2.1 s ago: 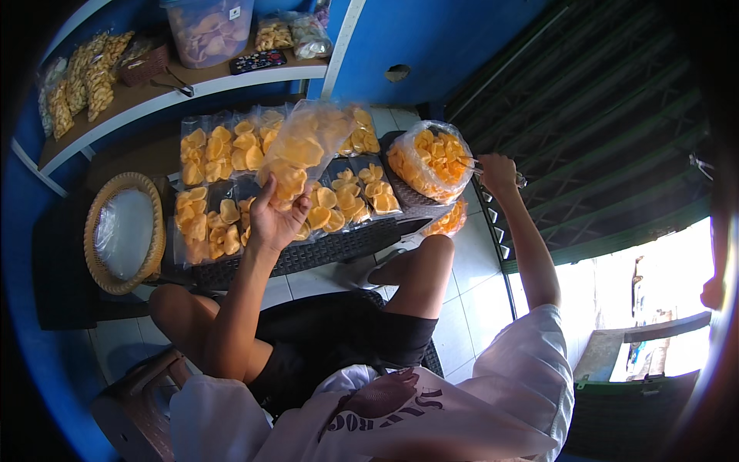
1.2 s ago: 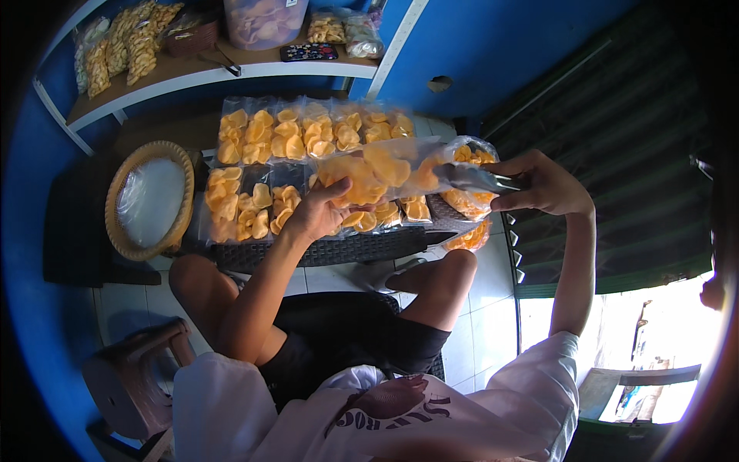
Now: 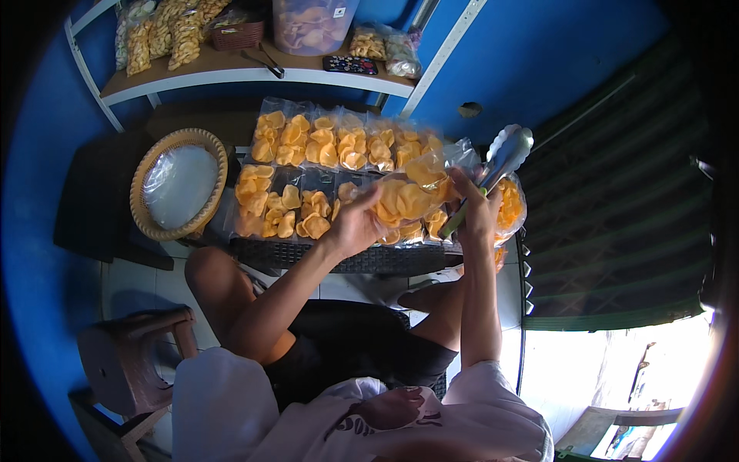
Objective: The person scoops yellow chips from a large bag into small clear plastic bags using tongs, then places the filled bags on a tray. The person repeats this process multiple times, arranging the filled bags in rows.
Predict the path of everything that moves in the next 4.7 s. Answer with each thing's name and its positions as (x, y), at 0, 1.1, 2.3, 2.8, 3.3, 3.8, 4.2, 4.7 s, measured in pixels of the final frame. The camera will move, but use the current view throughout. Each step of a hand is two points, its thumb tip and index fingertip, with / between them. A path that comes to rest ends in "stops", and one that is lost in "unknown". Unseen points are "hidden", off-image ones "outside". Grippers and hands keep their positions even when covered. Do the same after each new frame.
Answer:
metal tongs with green handle: (487, 181) (391, 200) (408, 210) (414, 210) (419, 207) (429, 209) stops
small clear plastic bag of chips: (418, 187) (351, 252) (354, 254) (337, 229) (279, 159) (260, 189) (255, 191) (251, 195)
left hand: (377, 180)/(405, 177) (358, 262)/(358, 244) (359, 268)/(353, 244) (342, 239)/(339, 218) (286, 175)/(284, 157) (257, 193)/(267, 180) (270, 192)/(267, 174) (270, 189)/(267, 171)
right hand: (454, 171)/(464, 171) (367, 215)/(378, 204) (382, 222)/(395, 217) (394, 209)/(397, 208) (403, 207)/(404, 206) (414, 208)/(411, 207) stops

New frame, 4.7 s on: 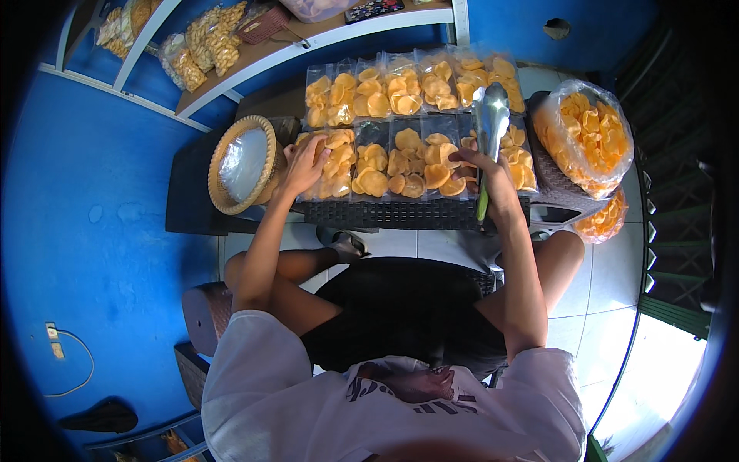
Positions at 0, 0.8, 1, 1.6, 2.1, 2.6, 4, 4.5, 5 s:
metal tongs with green handle: (488, 149) (493, 150) (491, 152) (484, 151) (476, 154) (471, 157) (467, 154) (440, 159) (455, 156)
small clear plastic bag of chips: hidden hidden hidden hidden hidden (253, 157) (251, 155) (298, 103) (386, 124)
left hand: (329, 151)/(325, 135) (330, 163)/(326, 135) (293, 155)/(290, 135) (264, 181)/(255, 166) (275, 165)/(256, 157) (268, 159)/(259, 160) (251, 158)/(244, 158) (271, 108)/(284, 99) (360, 119)/(348, 113)
right hand: (466, 150)/(468, 149) (468, 146)/(467, 147) (469, 140)/(467, 143) (468, 144)/(464, 149) (458, 147)/(457, 151) (451, 152)/(452, 153) (450, 146)/(441, 151) (424, 153)/(422, 163) (427, 159)/(440, 156)

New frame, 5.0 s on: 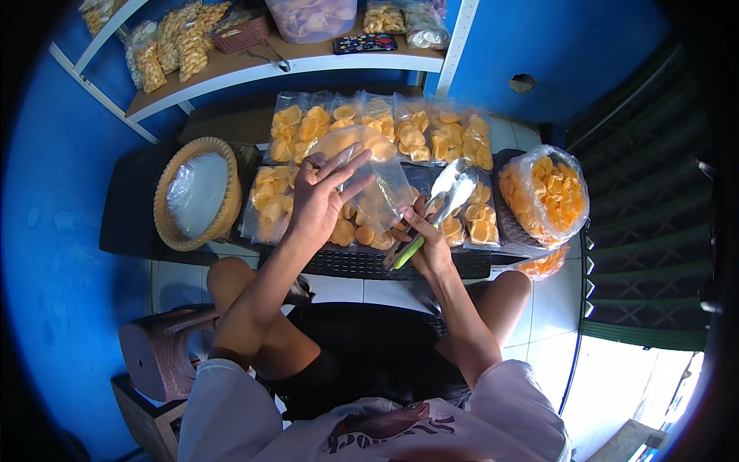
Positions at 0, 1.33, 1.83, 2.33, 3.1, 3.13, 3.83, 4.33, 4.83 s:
metal tongs with green handle: (433, 214) (436, 210) (440, 207) (449, 214) (444, 209) (446, 207) (434, 214) (413, 238) (437, 241)
small clear plastic bag of chips: (369, 176) (394, 206) (400, 205) (399, 193) (396, 195) (395, 195) (392, 218) (386, 258) (393, 257)
left hand: (345, 167)/(331, 157) (405, 238)/(397, 228) (389, 209)/(394, 199) (395, 207)/(391, 197) (392, 216)/(395, 206) (392, 216)/(395, 205) (363, 237)/(359, 226) (372, 273)/(369, 263) (377, 275)/(368, 266)
right hand: (405, 215)/(418, 212) (404, 219)/(413, 210) (403, 222)/(424, 213) (401, 218)/(431, 221) (397, 225)/(422, 209) (397, 224)/(420, 206) (395, 234)/(420, 223) (386, 268)/(392, 246) (402, 273)/(422, 250)

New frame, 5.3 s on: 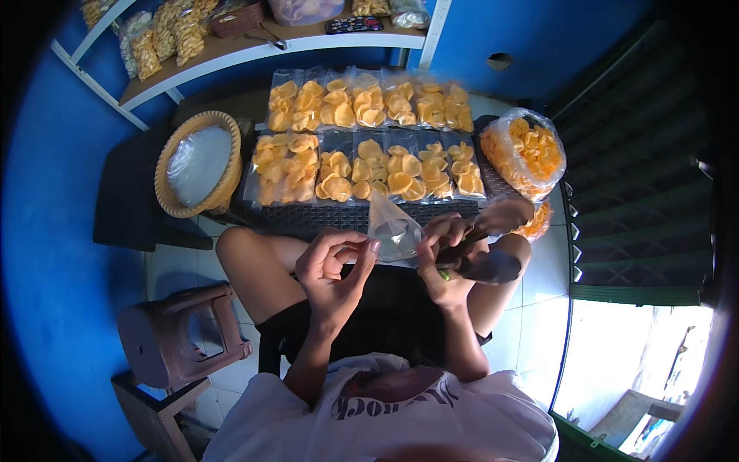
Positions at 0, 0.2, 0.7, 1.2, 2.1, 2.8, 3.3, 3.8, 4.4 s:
metal tongs with green handle: (473, 248) (460, 243) (494, 252) (480, 236) (486, 238) (561, 180) (549, 179) (497, 221) (461, 195)
small clear plastic bag of chips: (391, 228) (391, 235) (412, 232) (410, 225) (416, 217) (398, 164) (410, 169) (409, 185) (429, 214)
yellow chip: hidden hidden hidden hidden hidden (546, 148) (520, 132) (434, 193) hidden
left hand: (369, 244)/(362, 238) (371, 244)/(364, 237) (392, 245)/(385, 234) (383, 222)/(377, 212) (389, 214)/(384, 204) (382, 145)/(380, 139) (394, 151)/(393, 146) (411, 170)/(411, 164) (426, 196)/(426, 190)
right hand: (416, 246)/(446, 241) (408, 252)/(434, 244) (433, 256)/(464, 247) (439, 243)/(458, 235) (432, 243)/(468, 212) (546, 179)/(561, 173) (546, 180)/(545, 191) (495, 244)/(492, 214) (450, 222)/(474, 201)

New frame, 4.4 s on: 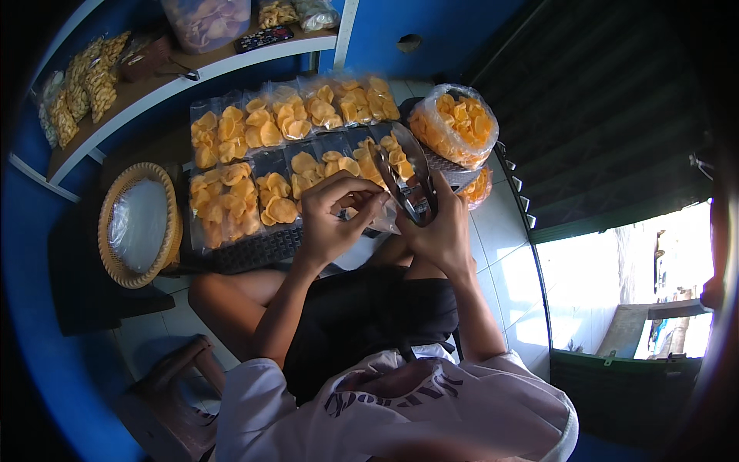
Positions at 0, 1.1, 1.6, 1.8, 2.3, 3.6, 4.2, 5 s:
metal tongs with green handle: (410, 185) (519, 159) (503, 136) (499, 144) (499, 118) (386, 183) (397, 188) (380, 254)
small clear plastic bag of chips: (385, 213) (384, 220) (376, 217) (378, 216) (353, 193) (329, 203) (326, 193) (308, 237)
yellow chip: hidden (345, 228) (340, 230) (340, 229) (319, 215) (300, 214) stops
yellow chip: hidden hidden hidden hidden (485, 102) (361, 117) (377, 130) (371, 199)
left hand: (377, 195)/(376, 190) (337, 213)/(355, 203) (332, 211)/(351, 205) (333, 211)/(351, 204) (304, 196)/(328, 188) (275, 192)/(308, 186) (273, 186)/(301, 178) (300, 199)/(316, 185)
right hand: (406, 214)/(423, 187) (507, 148)/(513, 156) (494, 125)/(493, 127) (494, 131)/(493, 135) (493, 130)/(500, 111) (359, 203)/(361, 181) (365, 209)/(372, 184) (339, 264)/(341, 246)

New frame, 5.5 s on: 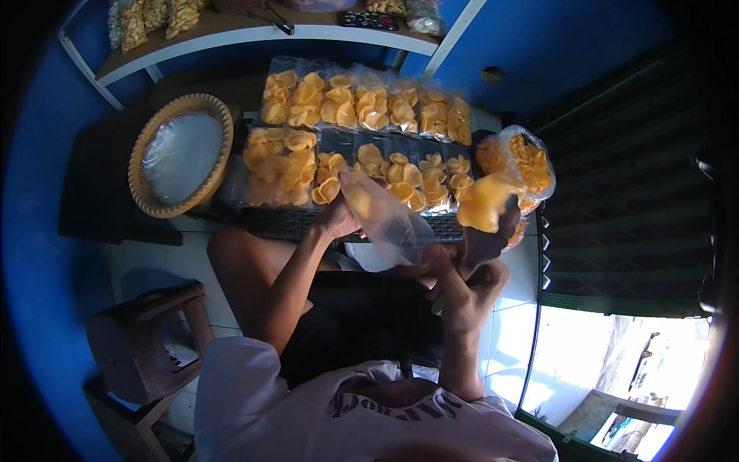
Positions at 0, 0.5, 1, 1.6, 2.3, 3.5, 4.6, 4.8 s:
metal tongs with green handle: (476, 252) (494, 231) (499, 235) (490, 225) (525, 211) (495, 225) (526, 240) (518, 241)
small clear plastic bag of chips: (387, 219) (408, 197) (404, 193) (420, 197) (434, 203) (433, 222) (449, 223) (450, 230)
yellow chip: (358, 201) (366, 197) (361, 192) (380, 208) (395, 216) (396, 215) (410, 229) (407, 227)
yellow chip: (487, 201) (479, 197) (473, 204) (461, 204) (431, 207) (415, 212) (431, 215) (429, 223)
left hand: (344, 179)/(383, 186) (344, 165)/(380, 178) (335, 162)/(374, 172) (371, 186)/(399, 186) (382, 193)/(411, 197) (412, 230)/(416, 209) (390, 197)/(423, 201) (398, 223)/(418, 209)
right hand: (435, 252)/(443, 262) (465, 242)/(474, 226) (492, 252)/(514, 219) (496, 250)/(502, 210) (501, 226)/(514, 208) (470, 245)/(485, 215) (492, 250)/(507, 222) (488, 251)/(505, 225)

